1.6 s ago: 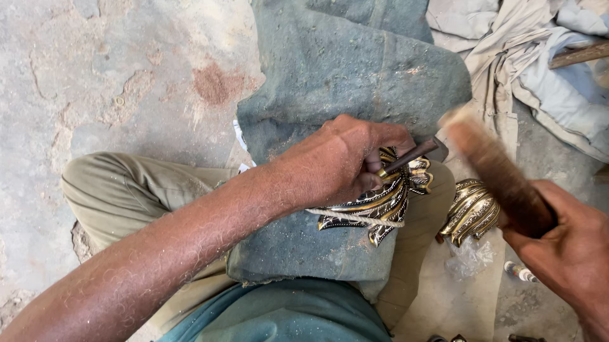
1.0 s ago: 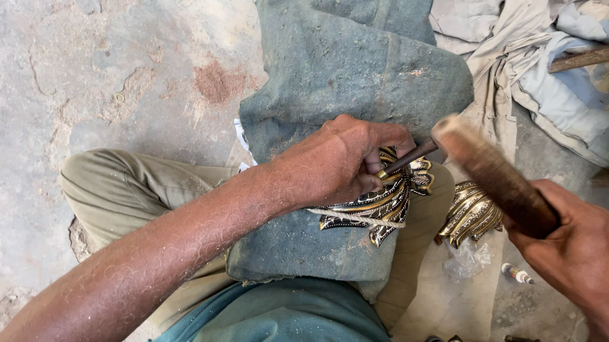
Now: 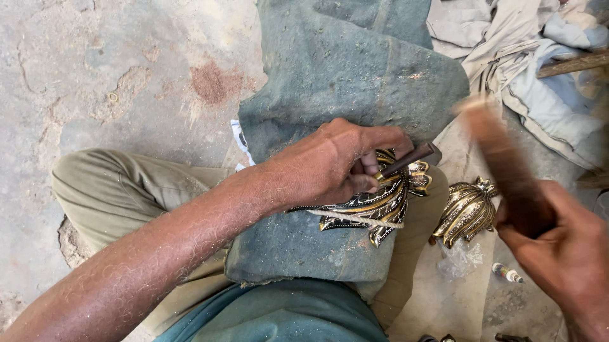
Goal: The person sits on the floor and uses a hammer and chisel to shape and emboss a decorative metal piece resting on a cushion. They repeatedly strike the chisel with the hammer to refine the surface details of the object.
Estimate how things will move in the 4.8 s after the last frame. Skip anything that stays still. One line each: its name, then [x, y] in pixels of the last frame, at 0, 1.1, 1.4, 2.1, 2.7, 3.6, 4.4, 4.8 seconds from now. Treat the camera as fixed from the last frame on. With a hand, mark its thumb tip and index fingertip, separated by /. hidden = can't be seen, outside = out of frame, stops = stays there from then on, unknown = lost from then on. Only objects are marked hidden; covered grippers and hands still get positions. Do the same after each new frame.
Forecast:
dark metal chisel: [405, 161] [403, 170] [414, 153] [418, 156] [420, 161] [409, 157] [417, 165] [416, 162]
flat wooden mallet stick: [509, 173] [491, 189] [540, 189] [555, 168] [566, 189] [492, 213] [552, 207] [599, 266]
left hand: [371, 180]/[410, 148] [364, 187]/[411, 159] [389, 182]/[406, 152] [385, 179]/[421, 140] [386, 181]/[426, 150] [384, 182]/[409, 148] [389, 183]/[415, 154] [393, 183]/[422, 148]
right hand: [495, 224]/[504, 199] [510, 229]/[512, 204] [480, 232]/[496, 204] [505, 222]/[515, 196] [501, 225]/[514, 197] [460, 245]/[469, 218] [525, 254]/[556, 212] [551, 247]/[580, 228]

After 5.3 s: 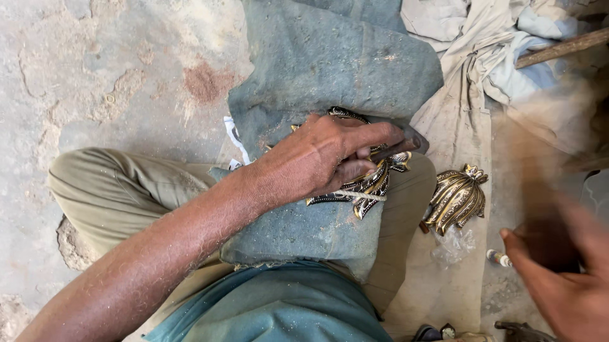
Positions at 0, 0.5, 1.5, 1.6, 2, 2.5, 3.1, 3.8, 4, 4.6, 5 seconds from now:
dark metal chisel: [394, 150] [229, 167] [363, 132] [367, 128] [375, 128] [368, 136] [306, 152] [347, 171] [336, 172] stops
flat wooden mallet stick: [544, 190] [410, 193] [416, 193] [436, 190] [529, 82] [460, 103] [414, 198] [551, 191] [498, 198] [452, 194] [581, 146]
left hand: [373, 169]/[399, 137] [247, 186]/[232, 163] [366, 162]/[358, 142] [370, 158]/[357, 141] [371, 159]/[368, 127] [368, 159]/[367, 125] [317, 172]/[327, 141] [332, 187]/[352, 152] [329, 191]/[340, 157] [328, 189]/[333, 152] [327, 192]/[335, 155]
right hand: [506, 234]/[536, 192] [393, 206]/[403, 186] [397, 201]/[405, 186] [408, 201]/[423, 185] [502, 159]/[528, 123] [503, 163]/[508, 112] [393, 220]/[400, 208] [474, 257]/[493, 234] [498, 245]/[519, 216] [516, 233]/[514, 200] [516, 222]/[522, 191]

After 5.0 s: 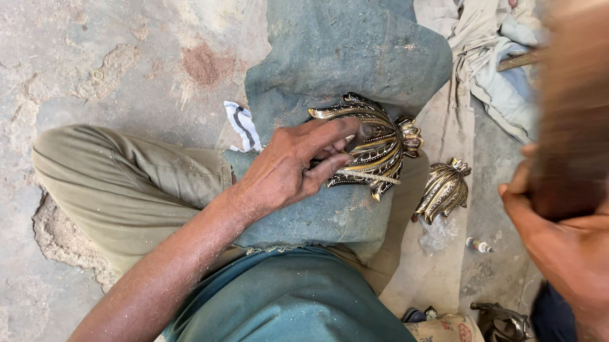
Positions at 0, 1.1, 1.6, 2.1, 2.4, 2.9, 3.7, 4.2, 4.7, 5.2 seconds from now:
dark metal chisel: [355, 140] [365, 150] [367, 155] [364, 159] [363, 141] [365, 123] [376, 134] [378, 141] [376, 144] [379, 149]
flat wooden mallet stick: [573, 119] [506, 172] [458, 179] [508, 181] [470, 176] [535, 157] [472, 160] [464, 165] [467, 171] [455, 154]
left hand: [346, 163]/[360, 125] [349, 166]/[372, 133] [351, 167]/[379, 137] [349, 167]/[381, 140] [353, 159]/[377, 128] [362, 149]/[366, 118] [363, 154]/[387, 117] [361, 159]/[385, 126] [358, 161]/[389, 129] [362, 160]/[391, 135]
right hand: [516, 188]/[521, 161] [498, 206]/[515, 196] [489, 215]/[499, 203] [470, 212]/[492, 200] [460, 212]/[471, 204] [481, 207]/[497, 194] [502, 197]/[515, 184] [503, 201]/[510, 195] [498, 199]/[507, 194] [456, 196]/[462, 181]

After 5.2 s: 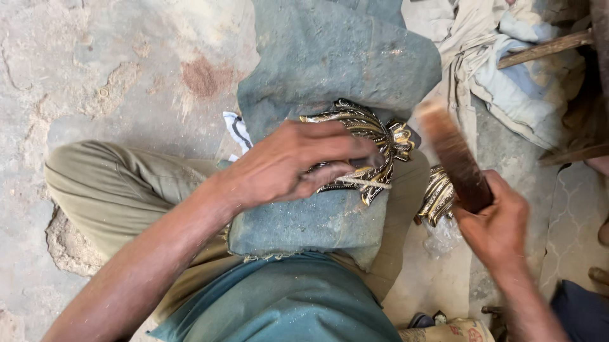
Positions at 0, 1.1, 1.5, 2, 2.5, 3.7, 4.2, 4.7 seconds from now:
dark metal chisel: [367, 158] [357, 121] [361, 126] [360, 129] [359, 131] [361, 127] [358, 129] [358, 132]
flat wooden mallet stick: [455, 158] [495, 167] [474, 139] [464, 153] [513, 127] [507, 118] [511, 153] [513, 180]
left hand: [352, 169]/[378, 144] [345, 145]/[364, 108] [349, 150]/[368, 116] [345, 153]/[370, 113] [342, 153]/[370, 111] [339, 149]/[371, 107] [339, 152]/[367, 106] [336, 152]/[368, 113]
right hand: [458, 201]/[463, 185] [444, 197]/[465, 170] [476, 189]/[486, 161] [493, 193]/[493, 166] [483, 187]/[492, 166] [470, 186]/[477, 160] [463, 179]/[476, 149] [466, 184]/[492, 165]

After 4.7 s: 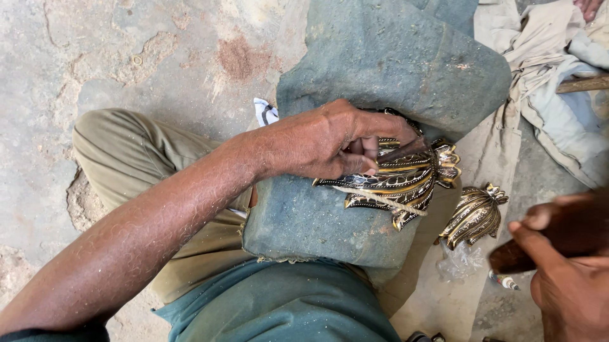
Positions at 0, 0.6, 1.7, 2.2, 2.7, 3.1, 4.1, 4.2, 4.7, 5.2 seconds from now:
dark metal chisel: [401, 152] [394, 171] [392, 179] [392, 175] [383, 177] [388, 172] [389, 177] [386, 177] [388, 175] [386, 169]
flat wooden mallet stick: [571, 233] [554, 238] [510, 233] [465, 227] [452, 218] [539, 252] [486, 231] [479, 229] [502, 231] [533, 278]
left hand: [372, 170]/[417, 133] [364, 180]/[395, 159] [365, 188]/[407, 168] [360, 182]/[406, 163] [360, 185]/[402, 163] [356, 182]/[396, 161] [359, 189]/[406, 172] [355, 188]/[402, 170] [354, 186]/[401, 168] [349, 181]/[399, 162]
right hand: [510, 225]/[549, 211] [474, 268]/[503, 244] [447, 271]/[475, 257] [440, 263]/[468, 247] [443, 270]/[469, 245] [464, 280]/[490, 259] [436, 263]/[460, 252] [433, 262]/[458, 251] [433, 255]/[456, 250] [478, 252]/[509, 245]

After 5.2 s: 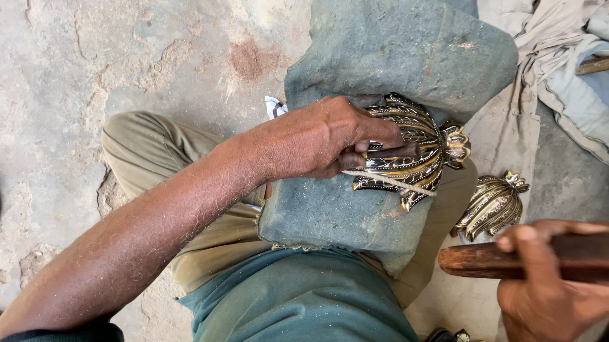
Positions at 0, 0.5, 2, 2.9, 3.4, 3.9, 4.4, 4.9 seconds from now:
dark metal chisel: [392, 152] [331, 108] [395, 129] [423, 181] [418, 191] [410, 203] [402, 144] [407, 150]
flat wooden mallet stick: [552, 258] [449, 210] [447, 200] [538, 232] [486, 246] [457, 241] [516, 216] [581, 193]
left hand: [356, 166]/[405, 144] [331, 142]/[335, 101] [383, 155]/[398, 124] [393, 188]/[446, 174] [401, 177]/[437, 191] [410, 193]/[423, 205] [382, 163]/[411, 132] [385, 172]/[415, 137]
right hand: [492, 234]/[524, 225] [430, 215]/[435, 205] [427, 205]/[430, 197] [454, 260]/[478, 248] [451, 264]/[474, 264] [437, 250]/[454, 256] [457, 252]/[481, 233] [535, 239]/[568, 227]

